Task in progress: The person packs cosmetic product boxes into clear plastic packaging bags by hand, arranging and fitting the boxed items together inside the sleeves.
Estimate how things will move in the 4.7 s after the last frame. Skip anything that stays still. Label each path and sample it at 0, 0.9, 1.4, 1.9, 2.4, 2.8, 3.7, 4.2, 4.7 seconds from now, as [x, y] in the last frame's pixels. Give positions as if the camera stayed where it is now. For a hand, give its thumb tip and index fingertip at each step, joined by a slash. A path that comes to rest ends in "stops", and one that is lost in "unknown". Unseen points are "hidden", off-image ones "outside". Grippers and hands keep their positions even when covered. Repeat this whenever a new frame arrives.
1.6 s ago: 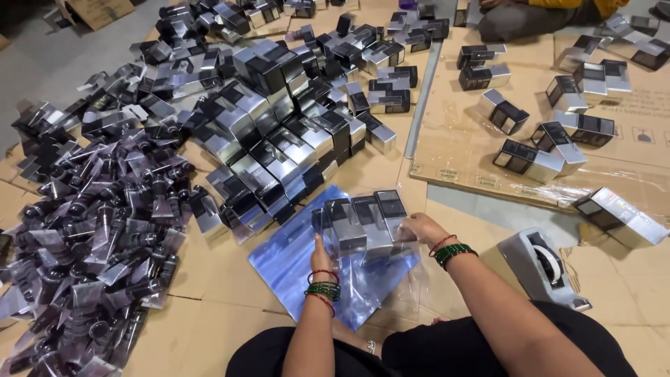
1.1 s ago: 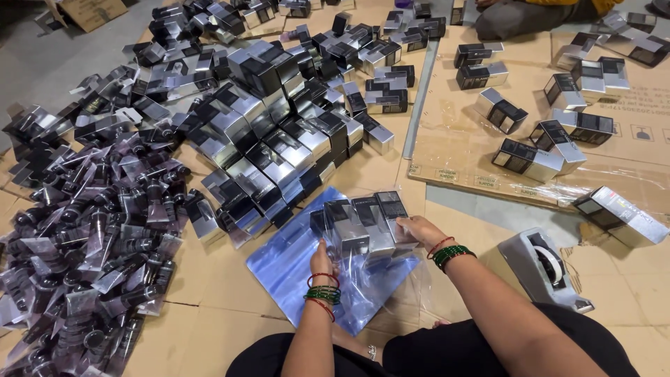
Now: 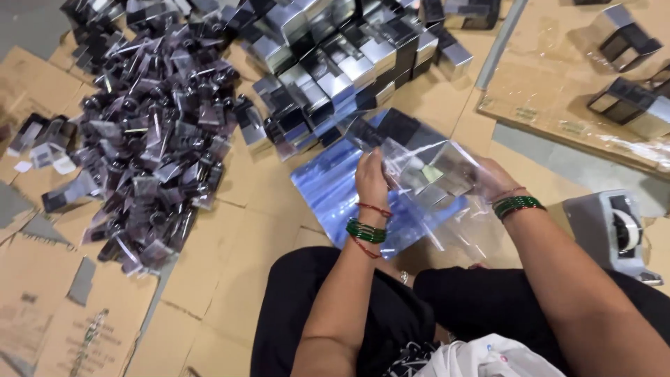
clear plastic bag of black and silver cosmetic boxes: [421, 165] [400, 176] [411, 179] [411, 184] [421, 175] [436, 182] [437, 176] [439, 171] [431, 177]
left hand: [375, 151]/[384, 157] [410, 170]/[415, 176] [427, 175]/[431, 181] [418, 193]/[423, 196] [429, 186]/[438, 186] [431, 214]/[423, 213] [422, 197]/[388, 172] [408, 181]/[382, 157] [368, 168]/[377, 158]
right hand: [467, 157]/[459, 165] [525, 193]/[513, 185] [525, 185]/[517, 176] [474, 207]/[464, 188] [471, 200]/[468, 167] [476, 195]/[471, 174] [482, 198]/[473, 161] [503, 183]/[478, 156] [503, 185]/[483, 157]

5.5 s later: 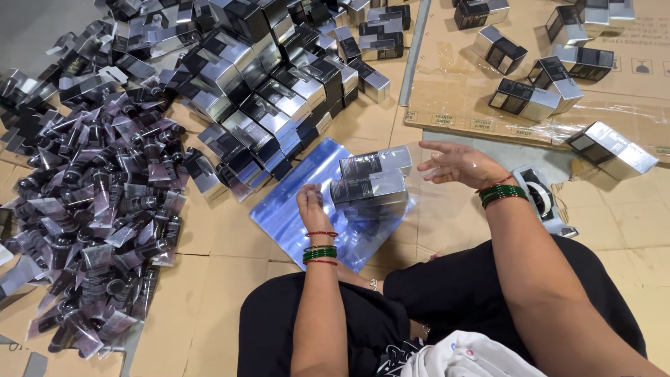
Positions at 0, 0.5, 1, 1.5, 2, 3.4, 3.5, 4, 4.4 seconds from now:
clear plastic bag of black and silver cosmetic boxes: [373, 182] [371, 165] [372, 190] [367, 179] [366, 185] [373, 186] [372, 187] [366, 186] [366, 186]
left hand: [309, 192]/[313, 187] [307, 177]/[311, 172] [323, 200]/[327, 193] [310, 179]/[315, 175] [302, 188]/[310, 181] [320, 182]/[337, 173] [317, 183]/[337, 175] [310, 184]/[330, 176] [310, 183]/[331, 177]
right hand: [436, 157]/[423, 146] [427, 154]/[410, 145] [410, 191]/[403, 190] [400, 182]/[393, 177] [398, 178]/[393, 182] [417, 177]/[403, 174] [416, 175]/[405, 174] [410, 189]/[400, 189] [405, 199]/[396, 197]

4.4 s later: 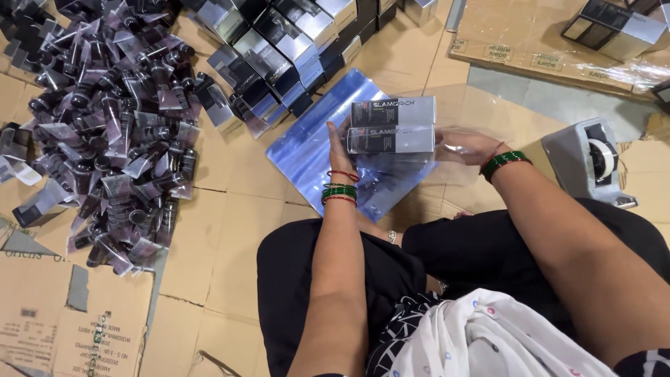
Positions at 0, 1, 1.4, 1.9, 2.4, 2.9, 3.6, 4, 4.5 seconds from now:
clear plastic bag of black and silver cosmetic boxes: [392, 132] [399, 131] [396, 132] [393, 147] [398, 159] [402, 156] [411, 159] [406, 155] [390, 135]
left hand: [328, 124]/[352, 117] [313, 126]/[325, 125] [309, 125]/[325, 130] [304, 129]/[323, 138] [367, 174]/[360, 157] [361, 163]/[355, 162] [384, 170]/[383, 169] [383, 156]/[385, 155] [328, 139]/[324, 128]
right hand: [434, 151]/[424, 147] [473, 107]/[488, 87] [407, 133]/[407, 134] [406, 148]/[409, 148] [412, 157]/[414, 150] [428, 169]/[421, 148] [430, 171]/[428, 159] [424, 151]/[427, 151] [437, 122]/[430, 122]

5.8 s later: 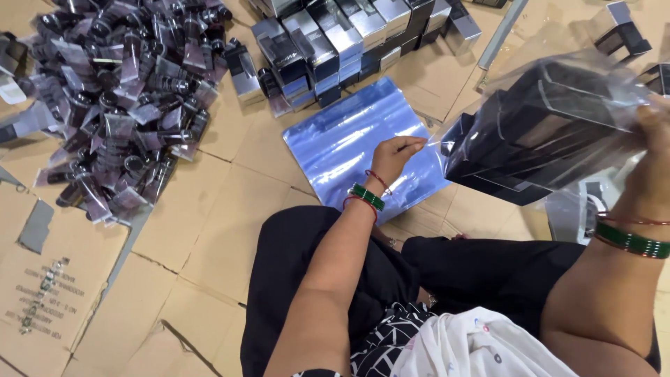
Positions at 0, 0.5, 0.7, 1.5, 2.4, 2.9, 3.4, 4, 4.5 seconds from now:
clear plastic bag of black and silver cosmetic boxes: [539, 128] [480, 141] [469, 146] [431, 169] [438, 164] [437, 158] [449, 146] [447, 148] [444, 143]
left hand: [420, 146]/[424, 141] [416, 137]/[432, 116] [418, 136]/[419, 120] [377, 146]/[373, 153] [358, 135]/[353, 136] [379, 146]/[378, 147] [368, 131]/[369, 131] [397, 121]/[404, 114] [368, 113]/[382, 114]
right hand: [641, 122]/[636, 114] [538, 135]/[529, 122] [514, 133]/[510, 128] [483, 144]/[487, 138] [496, 139]/[497, 142] [488, 132]/[490, 135] [490, 123]/[493, 122] [477, 124]/[482, 126] [480, 128]/[488, 127]

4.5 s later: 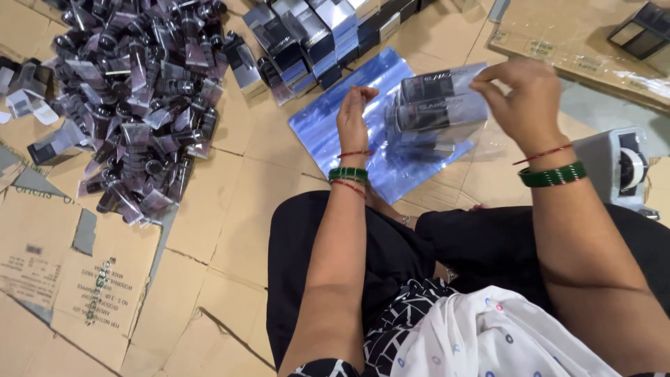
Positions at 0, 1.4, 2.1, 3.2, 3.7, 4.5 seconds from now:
clear plastic bag of black and silver cosmetic boxes: [438, 111] [441, 111] [465, 114] [464, 154] [456, 146] [448, 144]
left hand: [356, 90]/[373, 89] [374, 106]/[372, 103] [349, 100]/[348, 97] [424, 120]/[428, 109] [381, 103]/[387, 109] [398, 112]/[400, 110]
right hand: [475, 89]/[484, 86] [524, 107]/[511, 109] [518, 46]/[517, 40] [538, 114]/[529, 135] [519, 133]/[510, 156] [495, 117]/[483, 133]

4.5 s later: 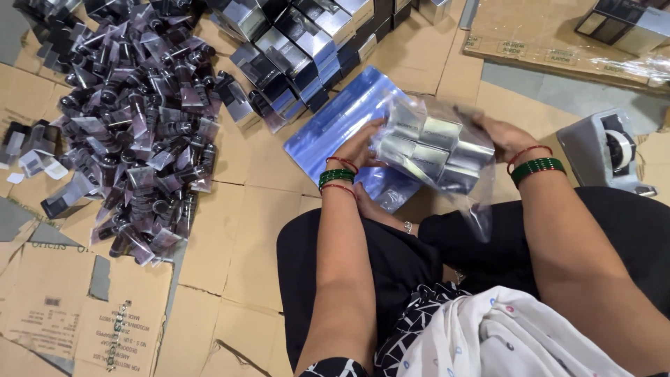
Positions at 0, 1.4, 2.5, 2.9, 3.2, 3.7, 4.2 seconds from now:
clear plastic bag of black and silver cosmetic boxes: [434, 149] [414, 120] [421, 119] [428, 124] [428, 122] [421, 128] [415, 112]
left hand: [380, 124]/[384, 122] [382, 160]/[355, 127] [315, 104]/[322, 99] [311, 103]/[317, 98] [309, 119]/[300, 93] [371, 172]/[349, 133] [399, 157]/[366, 125]
right hand: [475, 118]/[467, 134] [443, 143]/[459, 88] [525, 53]/[526, 46] [548, 41]/[549, 39] [592, 25]/[586, 12] [470, 149]/[476, 102] [446, 134]/[443, 107]

